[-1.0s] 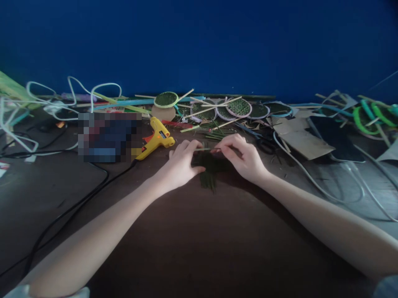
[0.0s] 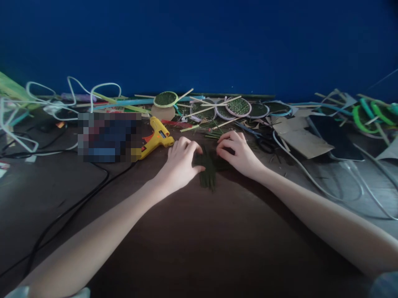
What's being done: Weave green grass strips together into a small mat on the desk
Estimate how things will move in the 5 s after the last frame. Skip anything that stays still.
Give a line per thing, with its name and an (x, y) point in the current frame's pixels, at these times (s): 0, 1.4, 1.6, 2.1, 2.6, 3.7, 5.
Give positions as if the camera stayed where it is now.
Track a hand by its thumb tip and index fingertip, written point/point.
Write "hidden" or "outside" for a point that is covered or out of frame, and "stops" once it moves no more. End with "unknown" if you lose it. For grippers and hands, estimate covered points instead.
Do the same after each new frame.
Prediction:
left hand: (201, 167)/(199, 154) (202, 168)/(203, 155) (202, 167)/(204, 157) stops
right hand: (217, 151)/(218, 156) (218, 156)/(222, 161) (217, 157)/(223, 162) (215, 154)/(223, 159) (215, 159)/(224, 162) stops

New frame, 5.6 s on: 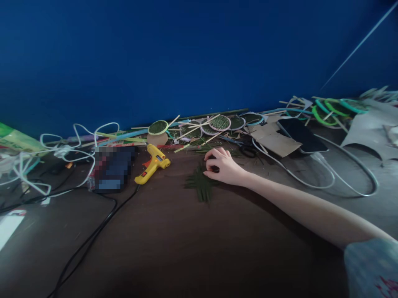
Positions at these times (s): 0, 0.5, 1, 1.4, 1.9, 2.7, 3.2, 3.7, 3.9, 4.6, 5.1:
right hand: (205, 173)/(213, 174) (206, 173)/(212, 174) (205, 172)/(213, 172) (203, 169)/(204, 172) (224, 155)/(215, 152) (206, 170)/(200, 162) (203, 166)/(202, 166) (207, 165)/(202, 166) (206, 166)/(202, 168) stops

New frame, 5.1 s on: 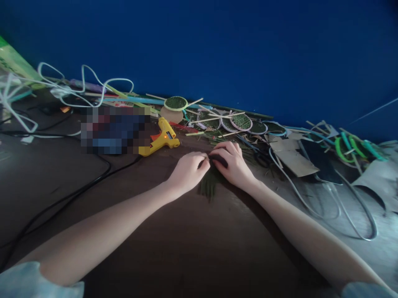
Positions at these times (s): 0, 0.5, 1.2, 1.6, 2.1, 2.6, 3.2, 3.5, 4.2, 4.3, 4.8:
right hand: (215, 160)/(210, 156) (215, 159)/(208, 152) (215, 158)/(209, 149) (217, 158)/(211, 158) (221, 170)/(216, 170) (220, 170)/(215, 170) (217, 165)/(212, 154) (217, 166)/(211, 152) (221, 162)/(218, 154) (222, 162)/(221, 158) (219, 166)/(226, 167)

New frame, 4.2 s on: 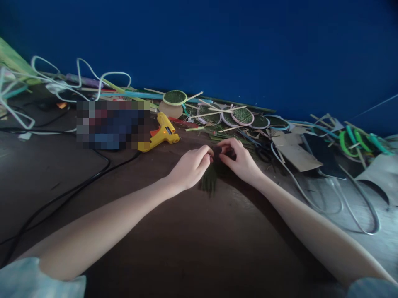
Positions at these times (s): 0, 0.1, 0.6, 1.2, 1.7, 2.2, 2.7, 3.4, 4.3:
left hand: (208, 155)/(213, 160) (208, 156)/(213, 160) (207, 157)/(213, 160) (214, 165)/(212, 165) (210, 163)/(211, 167) (210, 163)/(212, 167) (210, 162)/(212, 166) (211, 170)/(215, 160) (209, 168)/(209, 157)
right hand: (221, 157)/(218, 149) (223, 157)/(222, 153) (219, 161)/(226, 163) (216, 158)/(217, 161) (220, 159)/(216, 154) (221, 159)/(218, 154) (219, 161)/(219, 160) (223, 159)/(219, 161) (220, 162)/(220, 163)

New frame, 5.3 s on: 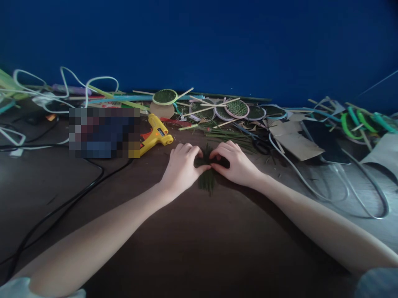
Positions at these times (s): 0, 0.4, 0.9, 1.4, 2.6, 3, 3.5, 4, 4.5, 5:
left hand: (207, 166)/(199, 160) (198, 161)/(201, 157) (204, 173)/(199, 149) (197, 164)/(194, 156) (200, 167)/(198, 159) (200, 166)/(198, 160) (199, 167)/(198, 160) (199, 166)/(198, 159) (199, 166)/(198, 159) (199, 163)/(198, 160)

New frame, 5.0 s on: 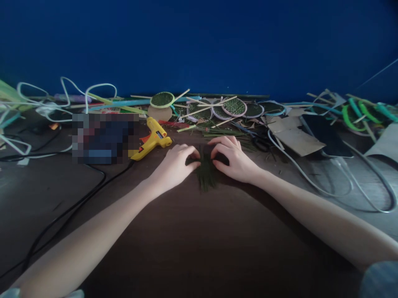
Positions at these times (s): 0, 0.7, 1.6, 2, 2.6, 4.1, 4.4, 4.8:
woven green grass mat: (205, 167) (205, 167) (203, 172) (206, 174) (206, 178) stops
green grass strip: hidden hidden (220, 139) (223, 136) (222, 135) (213, 125) (218, 132) (218, 132)
left hand: (198, 164)/(197, 160) (199, 165)/(196, 160) (198, 169)/(203, 167) (204, 177)/(202, 166) (196, 151)/(199, 153) (186, 145)/(191, 148) (186, 143)/(190, 149) (185, 146)/(190, 150)
right hand: (216, 162)/(215, 161) (216, 161)/(214, 160) (232, 142)/(234, 142) (237, 136)/(235, 136) (234, 128)/(232, 127) (220, 118)/(220, 118) (229, 124)/(226, 124) (230, 130)/(229, 129)

